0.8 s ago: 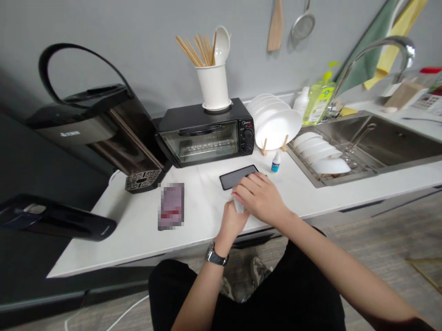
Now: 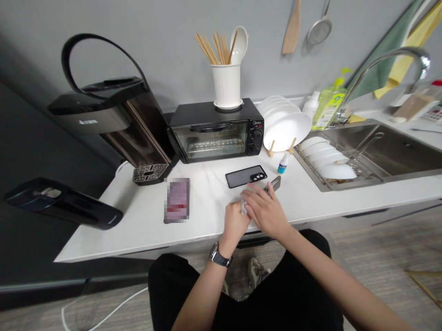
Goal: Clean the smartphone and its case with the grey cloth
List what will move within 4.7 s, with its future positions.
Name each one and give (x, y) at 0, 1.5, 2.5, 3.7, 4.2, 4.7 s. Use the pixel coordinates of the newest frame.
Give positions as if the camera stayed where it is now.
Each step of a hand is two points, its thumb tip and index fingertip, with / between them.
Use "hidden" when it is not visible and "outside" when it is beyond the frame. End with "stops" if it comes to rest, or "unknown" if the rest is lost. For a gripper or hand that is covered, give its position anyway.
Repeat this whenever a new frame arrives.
black smartphone: (262, 194) (262, 199) (255, 207) (260, 208) stops
grey cloth: (247, 202) (270, 189) (268, 196) (254, 207) (269, 206) (266, 201)
left hand: (252, 206)/(252, 211) (253, 207)/(257, 210) (249, 222)/(254, 207) (248, 223)/(242, 197) stops
right hand: (254, 196)/(248, 189) (262, 198)/(254, 192) (272, 212)/(261, 205) (257, 221)/(251, 205) (258, 225)/(255, 204) (255, 222)/(256, 201)

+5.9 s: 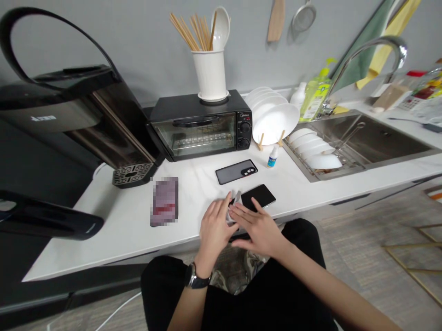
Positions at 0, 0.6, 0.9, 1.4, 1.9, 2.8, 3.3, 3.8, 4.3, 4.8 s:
grey cloth: (235, 208) (239, 206) (244, 204) (242, 205) (236, 207) (253, 204) (266, 201) (256, 198) (240, 210) (238, 209)
right hand: (238, 231)/(236, 203) (240, 228)/(240, 202) (236, 222)/(237, 199) (242, 222)/(240, 202) (239, 224)/(235, 206) (249, 214)/(244, 199) (259, 213)/(255, 196) (245, 218)/(248, 195) (243, 228)/(244, 204) (238, 225)/(236, 206)

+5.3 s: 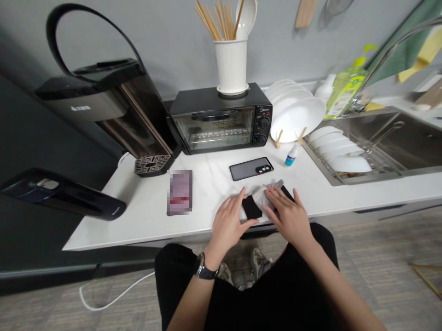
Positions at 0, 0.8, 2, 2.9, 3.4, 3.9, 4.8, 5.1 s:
grey cloth: (266, 198) (269, 199) (253, 212) (273, 204) (280, 201) (254, 209) (273, 196) (279, 194)
right hand: (261, 211)/(260, 194) (263, 209)/(262, 194) (253, 231)/(250, 208) (268, 217)/(265, 200) (270, 221)/(273, 198) (255, 226)/(256, 203) (264, 218)/(267, 196) (267, 215)/(269, 195)

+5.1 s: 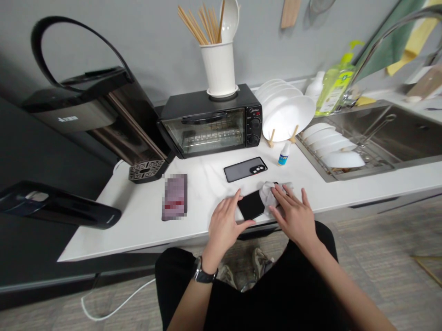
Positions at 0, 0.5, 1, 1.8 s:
grey cloth: (273, 194) (248, 213) (271, 195) (249, 210)
right hand: (262, 216)/(263, 196) (252, 229)/(251, 204) (260, 214)/(260, 195) (253, 224)/(253, 200)

